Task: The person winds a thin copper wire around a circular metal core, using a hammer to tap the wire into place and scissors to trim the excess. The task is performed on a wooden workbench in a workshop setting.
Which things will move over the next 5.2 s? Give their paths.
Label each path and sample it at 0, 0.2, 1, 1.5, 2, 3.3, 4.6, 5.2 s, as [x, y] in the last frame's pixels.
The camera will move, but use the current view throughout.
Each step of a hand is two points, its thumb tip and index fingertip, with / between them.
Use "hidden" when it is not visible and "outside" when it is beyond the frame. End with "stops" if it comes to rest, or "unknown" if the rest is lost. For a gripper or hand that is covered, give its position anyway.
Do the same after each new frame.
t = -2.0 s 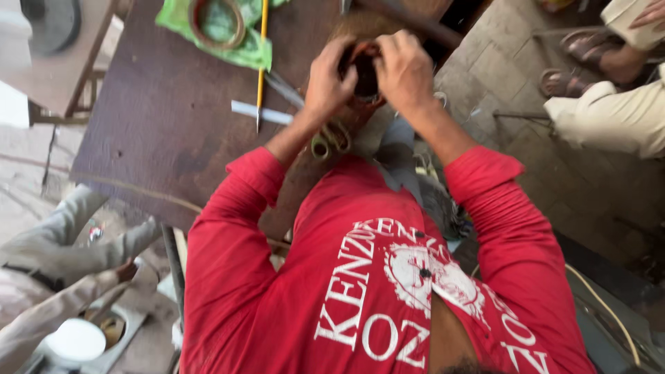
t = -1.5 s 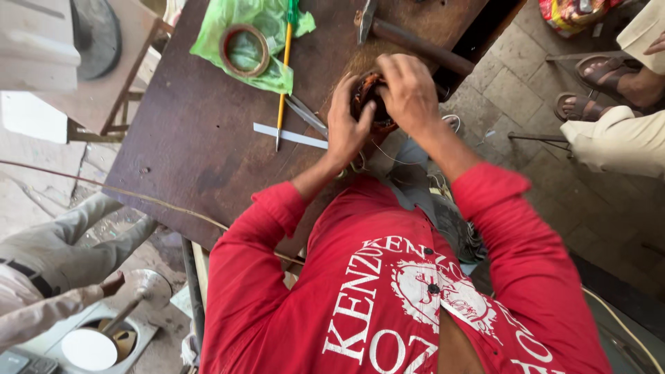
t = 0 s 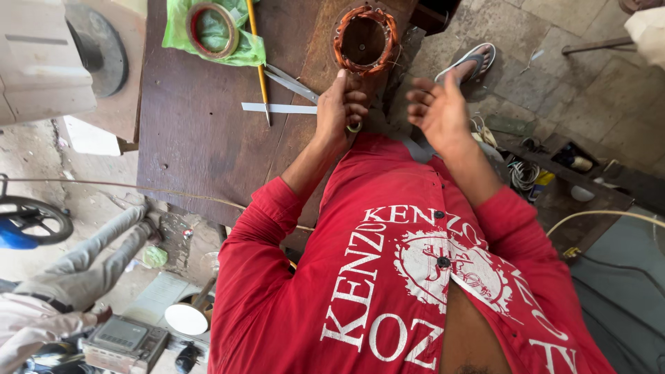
circular metal core with copper windings: [365, 39] [365, 39] [365, 39] [365, 39] [360, 53] [363, 76] [362, 73] [370, 41]
left hand: [341, 74]/[357, 86] [363, 88]/[379, 100] [255, 69]/[258, 59] [303, 80]/[298, 66] [365, 96]/[358, 68] [363, 109]/[363, 97] [376, 112]/[373, 99] [381, 96]/[375, 67]
right hand: [444, 76]/[416, 85] [403, 82]/[393, 87] [355, 86]/[360, 70] [354, 85]/[360, 66] [386, 80]/[371, 76] [381, 113]/[376, 98] [384, 109]/[377, 98] [390, 75]/[385, 55]

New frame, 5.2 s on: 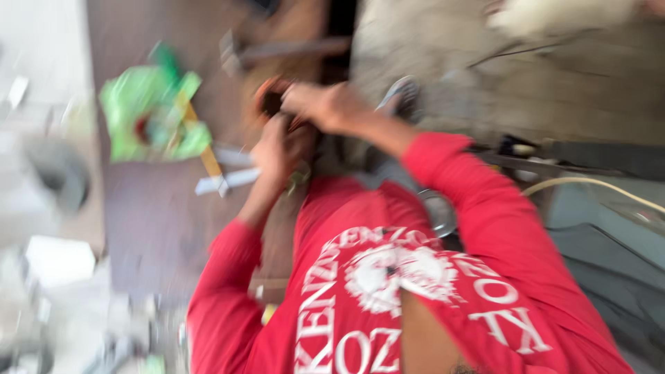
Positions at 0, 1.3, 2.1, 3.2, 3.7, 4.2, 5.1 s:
circular metal core with copper windings: [281, 104] [252, 114] [278, 118] [282, 143] [292, 134] [268, 117] [268, 117]
thin copper wire strand: hidden hidden hidden hidden hidden [308, 132] [303, 154]
left hand: [305, 143]/[290, 123] [280, 136]/[271, 134] [275, 122]/[261, 100] [273, 141]/[243, 123] [280, 145]/[262, 140] [297, 162]/[313, 158] [325, 187]/[330, 167]
right hand: [301, 125]/[289, 112] [285, 127]/[274, 122] [282, 110]/[288, 109] [278, 129]/[278, 110] [270, 123]/[266, 122] [318, 148]/[315, 148] [311, 168]/[305, 173]

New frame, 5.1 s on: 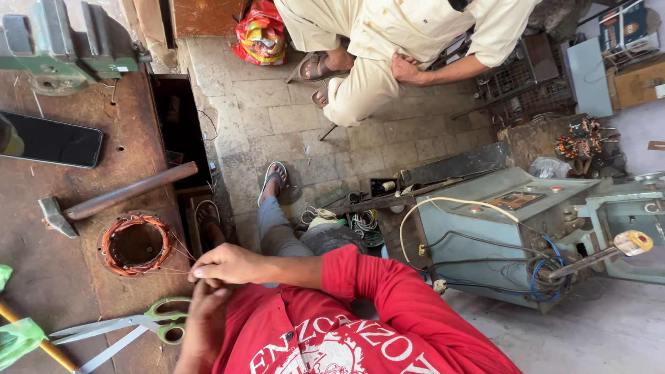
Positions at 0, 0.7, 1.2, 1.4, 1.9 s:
thin copper wire strand: [183, 265] [227, 290] [254, 280] [276, 277] [173, 361]
left hand: [221, 288]/[220, 265] [156, 267]/[179, 253] [157, 267]/[182, 254] [149, 283]/[173, 273] [152, 350]/[174, 352]
right hand: [199, 275]/[194, 283] [256, 295]/[254, 300] [365, 302]/[360, 314] [414, 254]/[411, 266] [212, 219]/[206, 208]

